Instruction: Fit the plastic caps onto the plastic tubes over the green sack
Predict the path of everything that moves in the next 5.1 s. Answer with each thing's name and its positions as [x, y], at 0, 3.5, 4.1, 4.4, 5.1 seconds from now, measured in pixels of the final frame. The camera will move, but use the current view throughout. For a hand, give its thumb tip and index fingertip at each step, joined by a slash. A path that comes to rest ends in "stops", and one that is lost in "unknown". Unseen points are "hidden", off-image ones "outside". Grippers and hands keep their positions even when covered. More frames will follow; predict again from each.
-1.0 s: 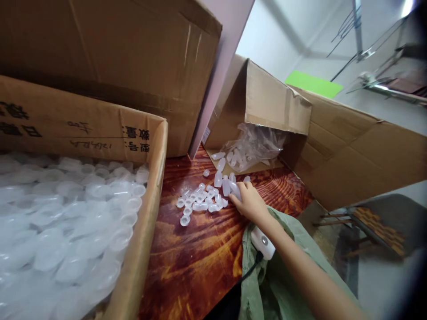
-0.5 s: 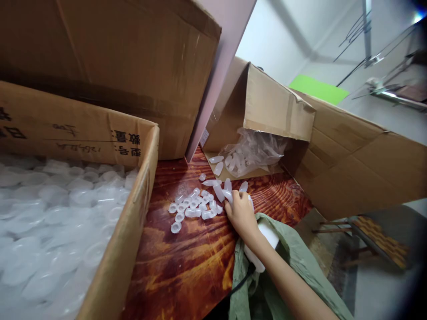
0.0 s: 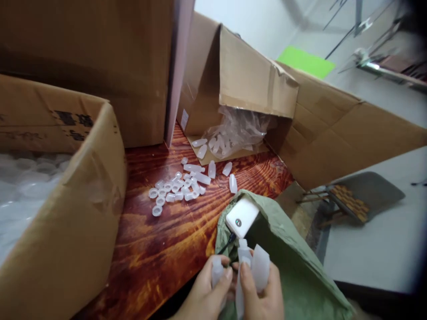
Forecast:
bunch of translucent plastic tubes: [248, 267] outside outside outside outside
handful of clear plastic caps: [187, 194] [227, 222] hidden hidden hidden
left hand: [232, 267]/[232, 264] outside outside outside outside
right hand: [247, 259]/[251, 254] [232, 216]/[227, 216] outside outside outside

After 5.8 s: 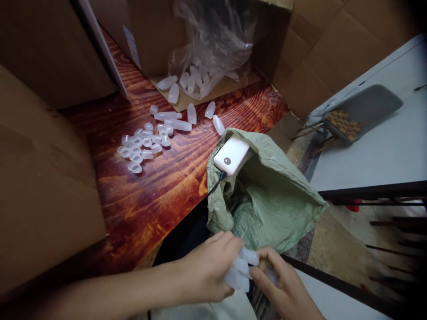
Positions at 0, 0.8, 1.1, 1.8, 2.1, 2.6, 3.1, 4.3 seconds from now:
handful of clear plastic caps: hidden [275, 280] [282, 287] hidden hidden hidden hidden hidden
left hand: [230, 287]/[240, 264] [232, 286]/[241, 256] [236, 296]/[245, 260] [238, 298]/[244, 264] [237, 297]/[245, 263] [237, 295]/[244, 261] [236, 291]/[243, 258] [229, 273]/[235, 254]
right hand: [251, 266]/[256, 274] [256, 272]/[256, 261] [260, 281]/[258, 271] [258, 287]/[256, 273] [263, 275]/[266, 284] [259, 280]/[258, 284] [254, 268]/[253, 276] [255, 287]/[244, 267]

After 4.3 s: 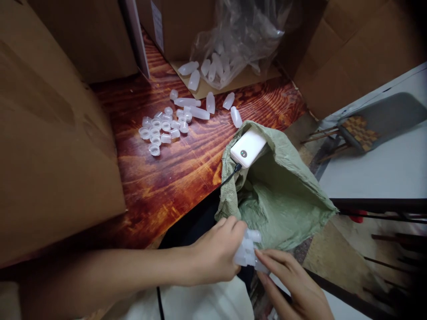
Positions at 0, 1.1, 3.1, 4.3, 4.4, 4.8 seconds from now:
bunch of translucent plastic tubes: [248, 250] [250, 254] hidden [245, 267] stops
small clear plastic cap: [154, 150] [154, 150] [234, 181] hidden hidden hidden
right hand: [264, 275]/[255, 256] [259, 269]/[259, 272] [231, 189]/[228, 177] [259, 270]/[249, 257] [259, 272]/[249, 261] [255, 267]/[252, 258]

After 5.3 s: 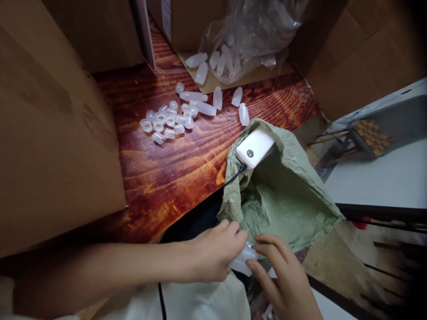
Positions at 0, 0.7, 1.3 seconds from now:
left hand: [228, 264]/[240, 250] [228, 271]/[239, 253] [229, 277]/[240, 257]

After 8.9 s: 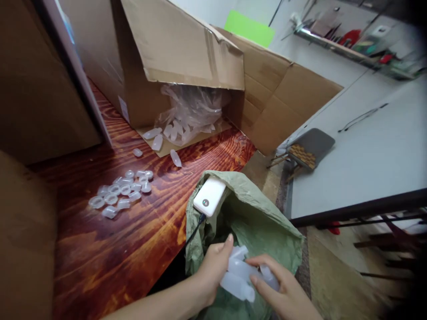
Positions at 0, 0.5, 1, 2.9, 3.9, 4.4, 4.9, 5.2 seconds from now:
bunch of translucent plastic tubes: [240, 275] [235, 285] [232, 271] [232, 278] [233, 271] [235, 264] [234, 269] [233, 271]
handful of clear plastic caps: [145, 180] [145, 180] [145, 180] [145, 180] [145, 180] [143, 180] [176, 173] [260, 245]
left hand: [233, 233]/[238, 258] [236, 239]/[231, 262] [232, 233]/[228, 253] unknown
right hand: [252, 272]/[246, 267] [238, 272]/[233, 265] [234, 288]/[236, 273] [232, 283]/[230, 256] [153, 203]/[144, 185] [140, 183]/[136, 177] [166, 177]/[167, 176] [251, 239]/[249, 233]

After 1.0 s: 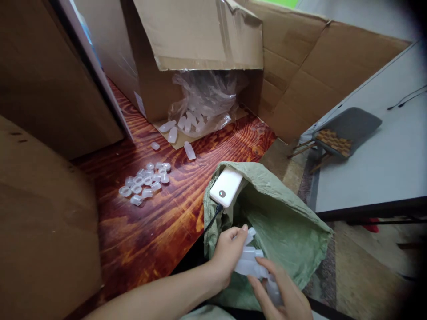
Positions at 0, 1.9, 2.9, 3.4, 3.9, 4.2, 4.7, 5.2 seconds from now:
bunch of translucent plastic tubes: [250, 260] [251, 266] [252, 260] [253, 254] [252, 258] [251, 261] [256, 274] [256, 274]
handful of clear plastic caps: [163, 172] [163, 172] [163, 172] [162, 172] [192, 165] [282, 238] [285, 289] [282, 293]
right hand: [253, 276]/[255, 262] [251, 271]/[248, 246] [172, 193]/[163, 177] [160, 174]/[155, 169] [182, 168]/[183, 168] [271, 231]/[268, 226] [274, 282]/[274, 272] [272, 284]/[270, 274]

